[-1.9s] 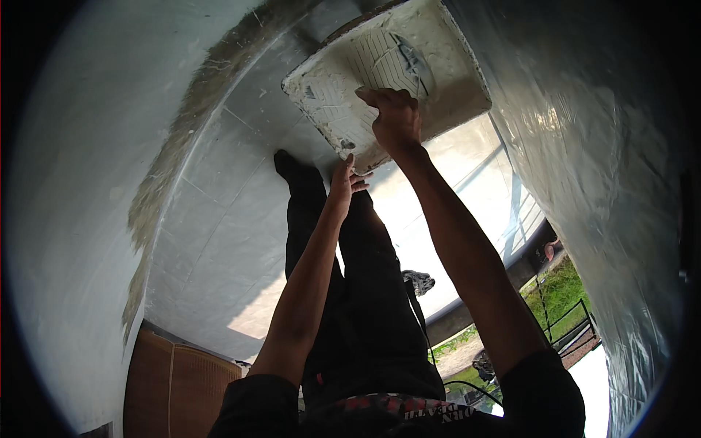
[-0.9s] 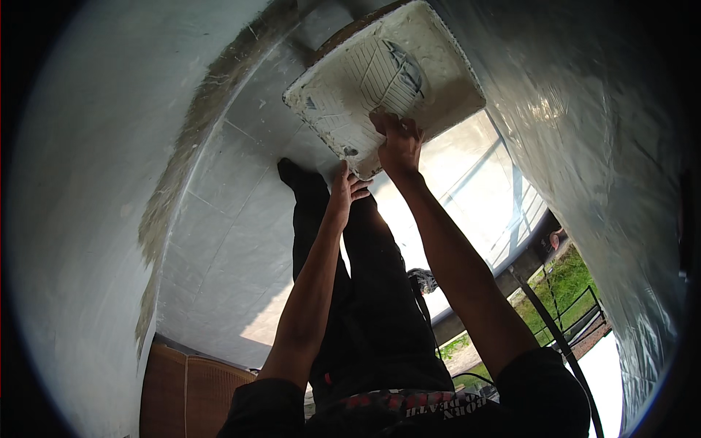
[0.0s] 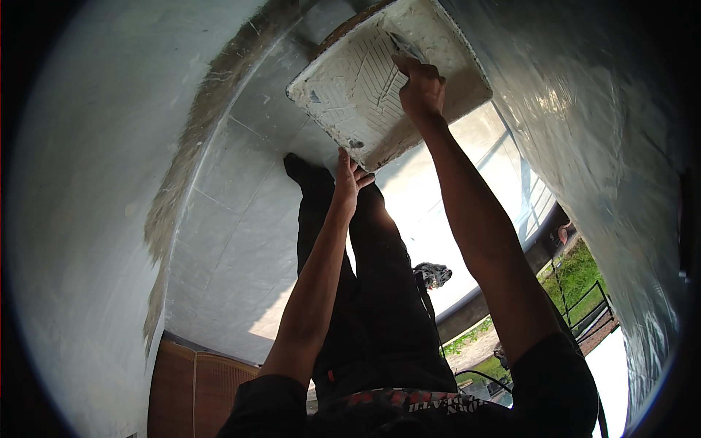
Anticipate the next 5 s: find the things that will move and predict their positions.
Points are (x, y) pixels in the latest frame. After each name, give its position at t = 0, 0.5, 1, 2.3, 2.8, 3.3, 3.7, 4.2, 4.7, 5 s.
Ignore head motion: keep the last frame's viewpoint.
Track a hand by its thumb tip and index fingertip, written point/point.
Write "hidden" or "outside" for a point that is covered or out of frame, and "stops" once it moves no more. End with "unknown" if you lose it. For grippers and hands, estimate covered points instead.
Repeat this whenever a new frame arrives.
red plastic putty scraper: (403, 61) (392, 68) (365, 117) (398, 88) hidden hidden hidden hidden hidden hidden
left hand: (340, 147)/(350, 147) (338, 144)/(344, 148) (336, 146)/(344, 148) (211, 148)/(206, 112) unknown
right hand: (413, 81)/(397, 63) (398, 81)/(391, 68) (379, 122)/(370, 114) (436, 118)/(396, 38) unknown

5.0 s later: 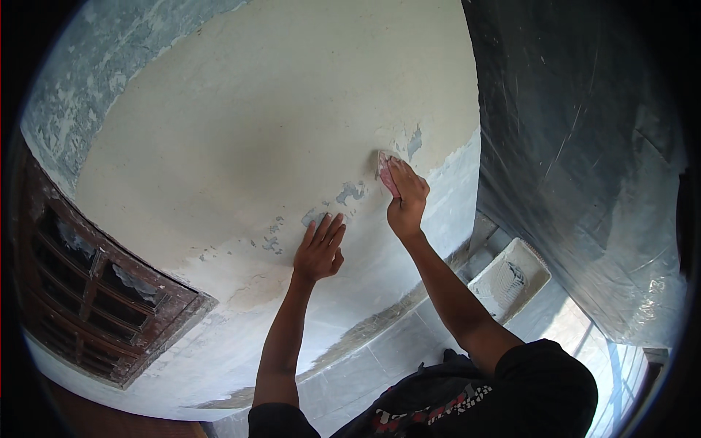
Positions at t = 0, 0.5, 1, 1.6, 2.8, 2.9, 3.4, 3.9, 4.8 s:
red plastic putty scraper: (388, 173) (391, 165) (406, 156) (401, 144) (379, 198) (376, 219) (377, 235) (369, 207) (409, 305)
right hand: (399, 196)/(388, 165) (402, 190)/(390, 159) (412, 182)/(406, 151) (406, 177)/(402, 143) (393, 212)/(382, 188) (393, 229)/(379, 208) (393, 240)/(379, 221) (381, 223)/(370, 200) (418, 308)/(409, 301)

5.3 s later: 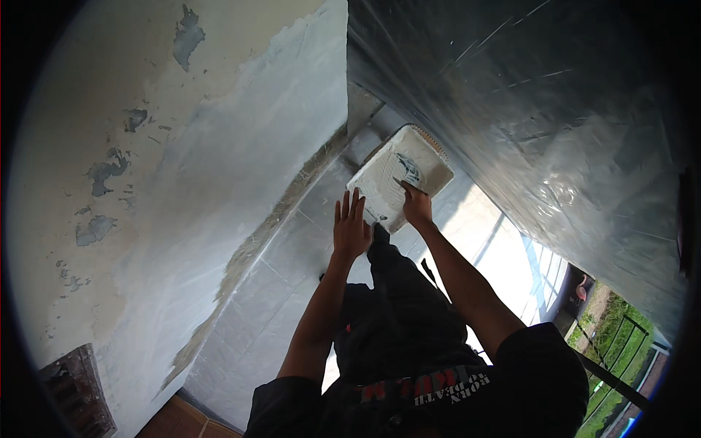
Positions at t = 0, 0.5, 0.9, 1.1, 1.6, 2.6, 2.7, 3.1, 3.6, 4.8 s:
red plastic putty scraper: (400, 183) (395, 157) (392, 161) (396, 176) (396, 200) (194, 23) (191, 35) (202, 19) (215, 8) (413, 180)
left hand: (362, 223)/(361, 198) (371, 216)/(367, 196) (370, 219)/(366, 199) (371, 216)/(367, 196) (356, 207)/(351, 184) (172, 180)/(165, 150) (179, 179)/(171, 149) (178, 176)/(172, 147) (177, 176)/(170, 148) (378, 220)/(370, 195)
right hand: (405, 191)/(396, 180) (402, 169)/(397, 156) (397, 172)/(394, 159) (401, 186)/(396, 172) (400, 204)/(395, 197) (217, 57)/(190, 18) (216, 63)/(189, 28) (220, 64)/(193, 24) (232, 51)/(212, 10) (411, 181)/(410, 175)

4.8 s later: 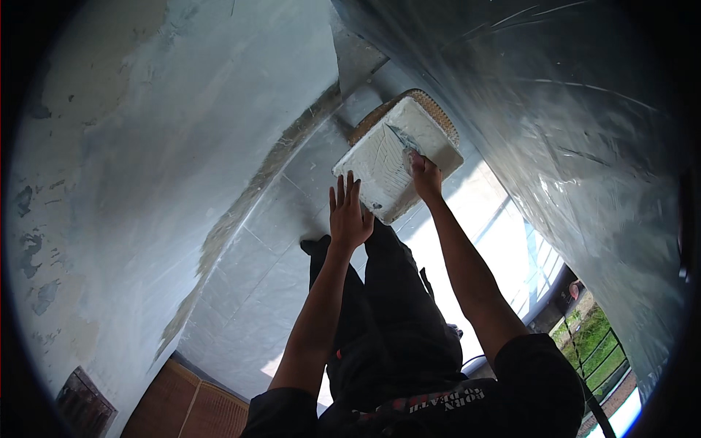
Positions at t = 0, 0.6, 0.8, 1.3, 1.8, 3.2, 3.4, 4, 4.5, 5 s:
red plastic putty scraper: (413, 160) (393, 129) (391, 131) (406, 167) (355, 123) (103, 114) (88, 47) (68, 73) (105, 51) (67, 84)
left hand: (365, 210)/(357, 180) (366, 199)/(358, 173) (365, 202)/(357, 177) (350, 196)/(341, 168) (275, 172)/(260, 134) (115, 199)/(104, 168) unknown
right hand: (410, 161)/(410, 153) (397, 142)/(390, 130) (396, 142)/(389, 130) (410, 172)/(399, 167) (370, 128)/(361, 101) (138, 110)/(87, 95) (126, 72)/(71, 47) unknown

